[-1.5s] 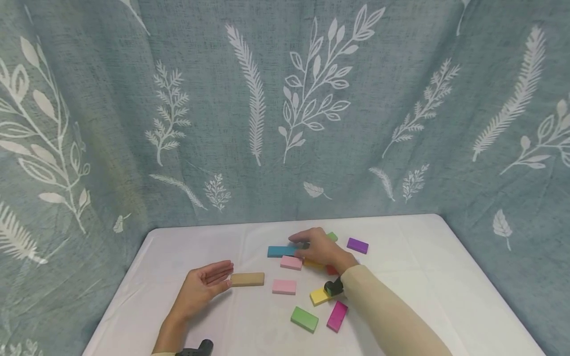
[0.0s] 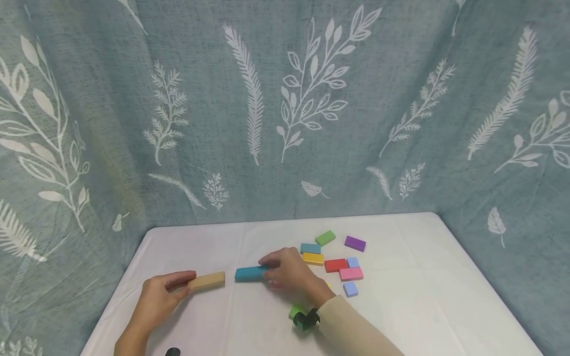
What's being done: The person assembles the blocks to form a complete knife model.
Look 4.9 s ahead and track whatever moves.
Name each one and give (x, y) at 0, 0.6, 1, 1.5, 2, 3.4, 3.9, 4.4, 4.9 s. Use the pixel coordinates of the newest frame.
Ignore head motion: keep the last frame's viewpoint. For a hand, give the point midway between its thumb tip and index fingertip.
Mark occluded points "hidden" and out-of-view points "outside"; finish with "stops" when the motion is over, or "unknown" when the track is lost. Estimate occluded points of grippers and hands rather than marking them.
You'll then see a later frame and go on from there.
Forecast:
long tan wooden block: (207, 282) (220, 280) (239, 282) stops
long teal blue block: (253, 274) (262, 280) (282, 280) (285, 280) (279, 281) stops
left hand: (187, 279) (200, 277) (218, 276) (224, 279) (224, 278) (227, 283) stops
right hand: (252, 266) (262, 274) (281, 275) (282, 276) (278, 277) (275, 277) (275, 277) (275, 277) (290, 276)

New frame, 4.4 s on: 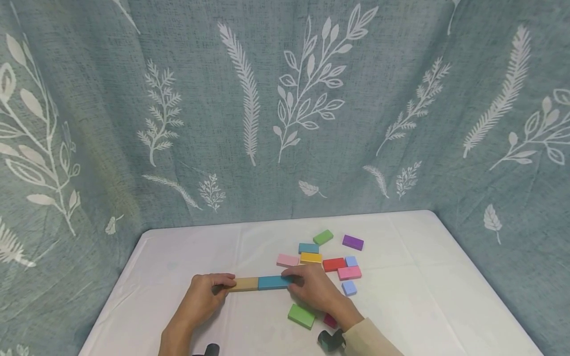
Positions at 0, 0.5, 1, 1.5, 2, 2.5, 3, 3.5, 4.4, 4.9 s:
light pink block: hidden hidden (317, 283) (315, 283) (311, 278) (303, 280) stops
light yellow block: (324, 298) (324, 298) (324, 298) (324, 298) (324, 298) (324, 298) (324, 298) (324, 298) (324, 298) (336, 298)
right hand: (274, 278) (289, 277) (312, 275) (307, 278) (304, 273) (295, 277) (294, 277) (295, 278) (317, 286) (327, 292)

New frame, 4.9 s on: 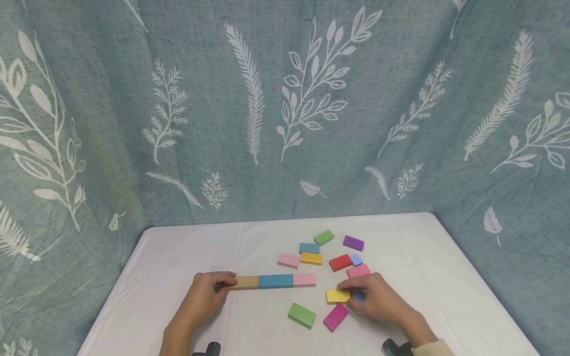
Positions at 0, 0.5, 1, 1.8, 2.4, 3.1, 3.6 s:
light yellow block: (338, 296) (329, 284) (327, 278) stops
right hand: (327, 292) (322, 279) (320, 275) (318, 275) (340, 267) (360, 269) (347, 270)

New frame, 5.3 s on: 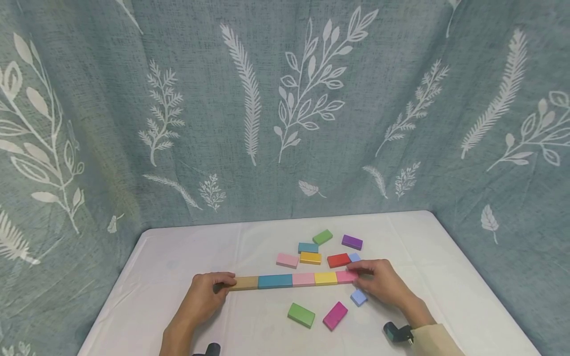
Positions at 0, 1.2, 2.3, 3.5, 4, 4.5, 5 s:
green block: (301, 314) (301, 314) (305, 307) (309, 296) (307, 292) stops
right hand: (336, 272) (306, 301) (295, 303) (296, 293) stops

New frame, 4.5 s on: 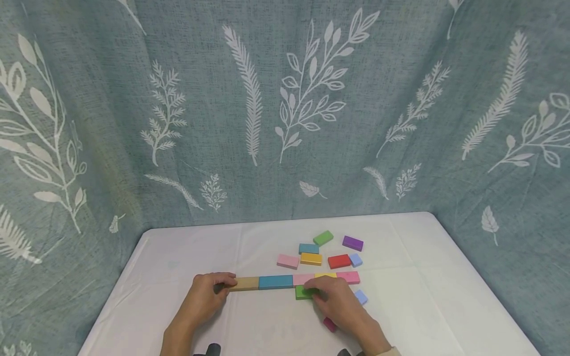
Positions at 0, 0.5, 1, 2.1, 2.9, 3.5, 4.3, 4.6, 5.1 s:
magenta block: (331, 322) (331, 322) (335, 317) (322, 309) (284, 292) stops
right hand: (295, 290) (297, 289) (316, 305) (313, 304) (276, 288) (274, 288) (273, 290) (277, 284) (317, 244)

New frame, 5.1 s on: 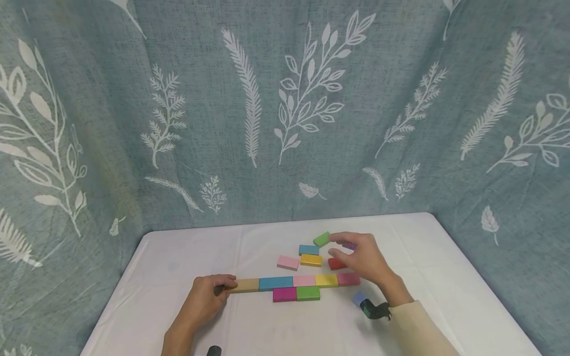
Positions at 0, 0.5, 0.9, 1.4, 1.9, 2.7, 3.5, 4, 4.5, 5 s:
purple block: (351, 245) (351, 245) (351, 245) (353, 243) (354, 243) (323, 266) (289, 302) (286, 307) stops
right hand: (316, 245) (343, 233) (347, 236) (346, 240) (347, 240) (318, 263) (282, 296) (277, 302) stops

